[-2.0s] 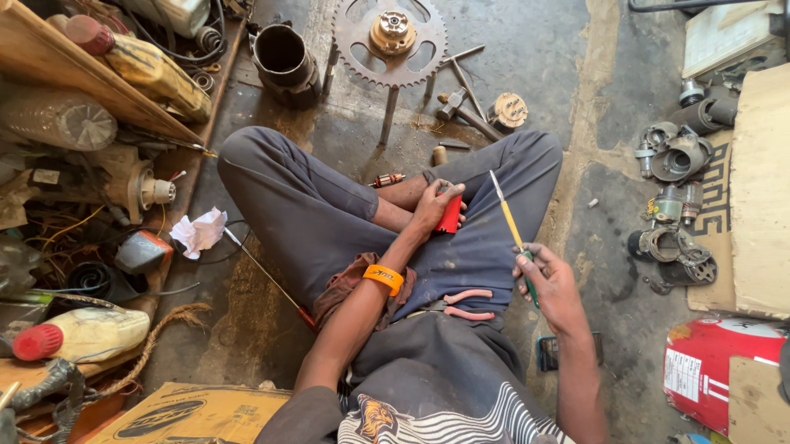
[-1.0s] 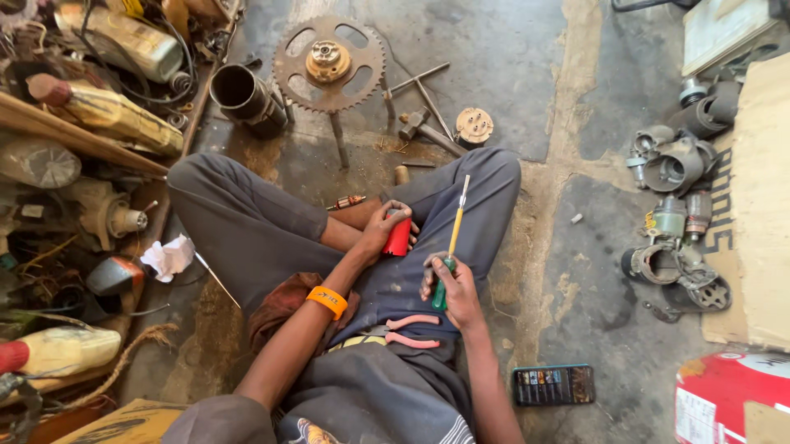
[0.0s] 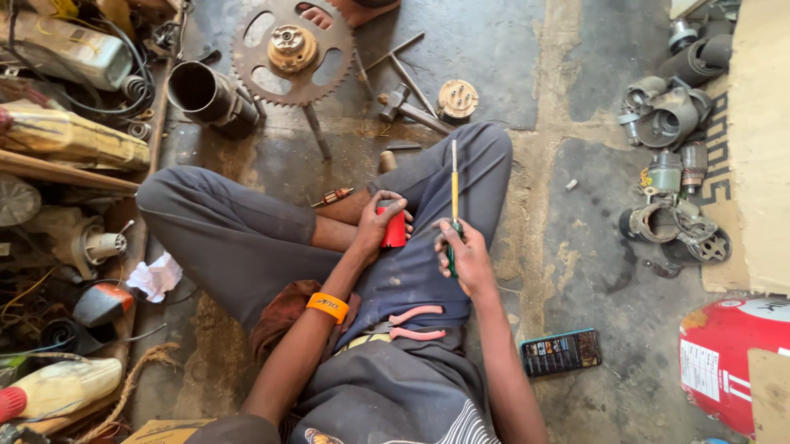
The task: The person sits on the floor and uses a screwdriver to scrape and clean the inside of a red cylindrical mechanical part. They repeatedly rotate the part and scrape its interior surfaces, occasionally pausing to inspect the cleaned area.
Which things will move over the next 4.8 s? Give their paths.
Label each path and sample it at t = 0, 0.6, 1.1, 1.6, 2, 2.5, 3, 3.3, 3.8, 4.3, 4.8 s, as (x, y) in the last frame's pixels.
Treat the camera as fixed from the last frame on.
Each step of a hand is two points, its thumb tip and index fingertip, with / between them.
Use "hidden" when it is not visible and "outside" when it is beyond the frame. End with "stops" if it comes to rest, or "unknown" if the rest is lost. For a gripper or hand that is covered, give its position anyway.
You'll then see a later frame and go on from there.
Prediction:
red cylindrical motor housing: (393, 226) (395, 227) (370, 201) (385, 215) (387, 219) (387, 195) (389, 197) (387, 193) (390, 207) (374, 185) (380, 194)
green-handled screwdriver with yellow shaft: (454, 210) (455, 210) (419, 219) (404, 238) (405, 242) (419, 206) (399, 183) (410, 184) (391, 236) (381, 198) (386, 207)
left hand: (402, 202)/(400, 200) (403, 199)/(401, 196) (349, 169)/(379, 179) (367, 186)/(391, 197) (372, 184)/(390, 195) (371, 165)/(387, 169) (372, 171)/(389, 176) (369, 168)/(386, 172) (365, 161)/(390, 174) (347, 155)/(373, 160) (355, 159)/(378, 164)
right hand: (445, 226)/(437, 228) (447, 223)/(435, 223) (440, 256)/(440, 230) (414, 256)/(413, 241) (423, 254)/(421, 244) (432, 217)/(429, 208) (414, 186)/(409, 178) (419, 186)/(420, 188) (397, 244)/(404, 244) (400, 221)/(396, 199) (406, 226)/(403, 205)

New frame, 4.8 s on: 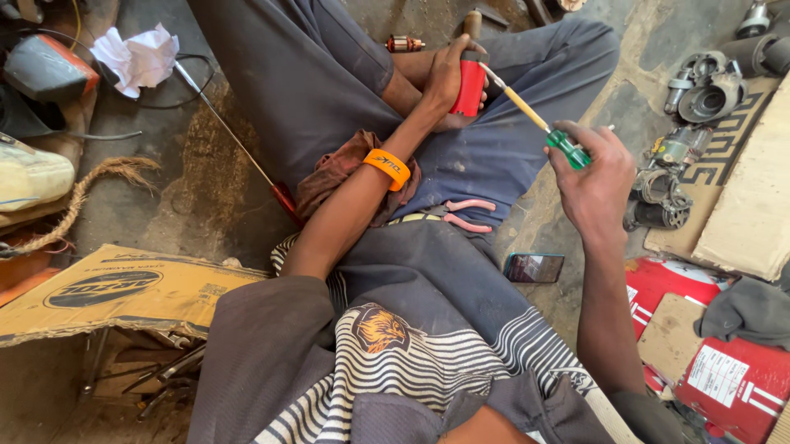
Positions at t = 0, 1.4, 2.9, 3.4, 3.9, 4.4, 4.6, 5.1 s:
red cylindrical motor housing: (469, 85) (467, 87) (462, 94) (465, 86) (462, 91) (469, 108) (463, 115) (458, 108)
green-handled screwdriver with yellow shaft: (535, 116) (547, 88) (523, 110) (531, 116) (525, 125) (530, 127) (533, 127) (509, 151)
left hand: (464, 27)/(484, 46) (477, 49)/(473, 65) (469, 65)/(465, 64) (471, 60)/(471, 56) (470, 48)/(483, 71) (471, 68)/(473, 75) (464, 89)/(466, 87) (471, 75)/(467, 79)
right hand: (549, 147)/(561, 123) (565, 100)/(559, 84) (538, 135)/(537, 117) (539, 143)/(542, 119) (544, 146)/(533, 135) (544, 156)/(546, 134) (546, 168)/(549, 146) (515, 174)/(520, 155)

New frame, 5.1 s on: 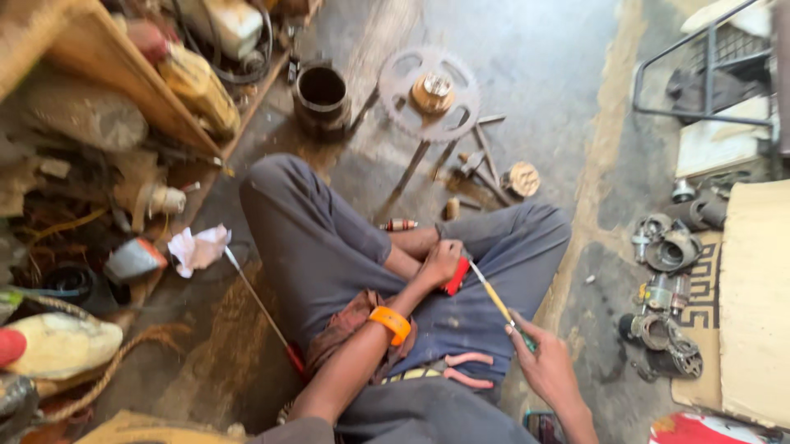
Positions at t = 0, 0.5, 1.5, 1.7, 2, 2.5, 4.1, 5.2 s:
green-handled screwdriver with yellow shaft: (502, 307) (520, 299) (500, 300) (504, 299) (508, 304) (511, 304) (516, 305) (519, 315)
left hand: (462, 247)/(461, 250) (461, 240)/(462, 253) (477, 262)/(474, 261) (477, 266)/(474, 262) (479, 267)/(471, 262) (479, 266)/(470, 262) (472, 269)/(469, 264) (465, 252)/(467, 250)
right hand: (511, 327)/(513, 310) (542, 328)/(535, 309) (508, 322)/(502, 320) (514, 322)/(503, 320) (518, 322)/(503, 320) (522, 321)/(505, 319) (532, 318)/(510, 317) (532, 343)/(536, 325)

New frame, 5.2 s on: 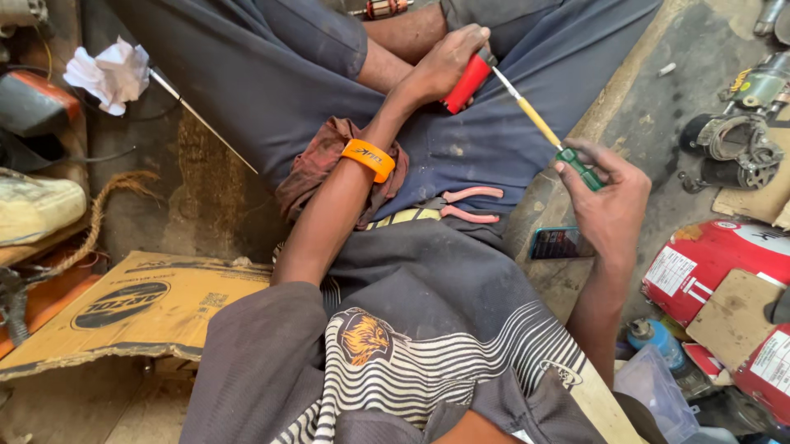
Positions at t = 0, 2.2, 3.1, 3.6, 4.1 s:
green-handled screwdriver with yellow shaft: (547, 130) (566, 108) (550, 102) (543, 119) (542, 108)
left hand: (480, 42)/(486, 40) (479, 87)/(465, 82) unknown
right hand: (558, 166)/(569, 141) (569, 124)/(598, 154) (563, 130)/(566, 103) (559, 143)/(552, 124) (559, 137)/(555, 113)

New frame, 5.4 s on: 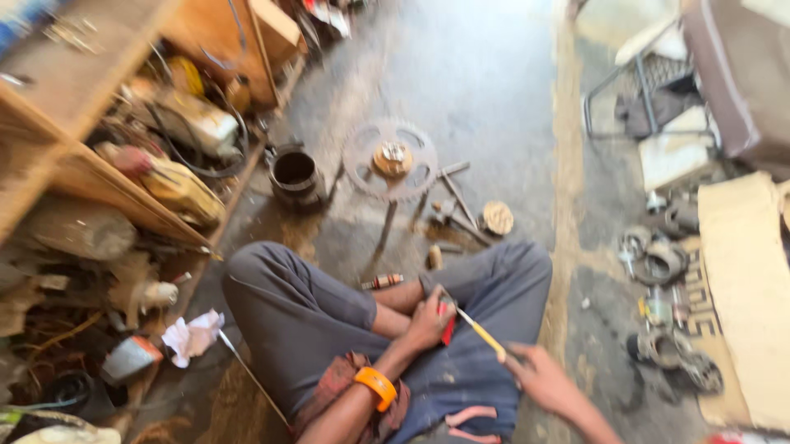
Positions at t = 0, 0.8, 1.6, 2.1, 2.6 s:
red cylindrical motor housing: (447, 323) (456, 279) stops
green-handled screwdriver with yellow shaft: (490, 339) (496, 324) (479, 322) (474, 317) (478, 314)
left hand: (452, 301)/(446, 295) (466, 294)/(455, 275) (463, 288)/(457, 282) stops
right hand: (509, 360)/(511, 351) (507, 354)/(503, 339) (483, 347)/(482, 332) (474, 336)/(476, 321) (479, 335)/(485, 316)

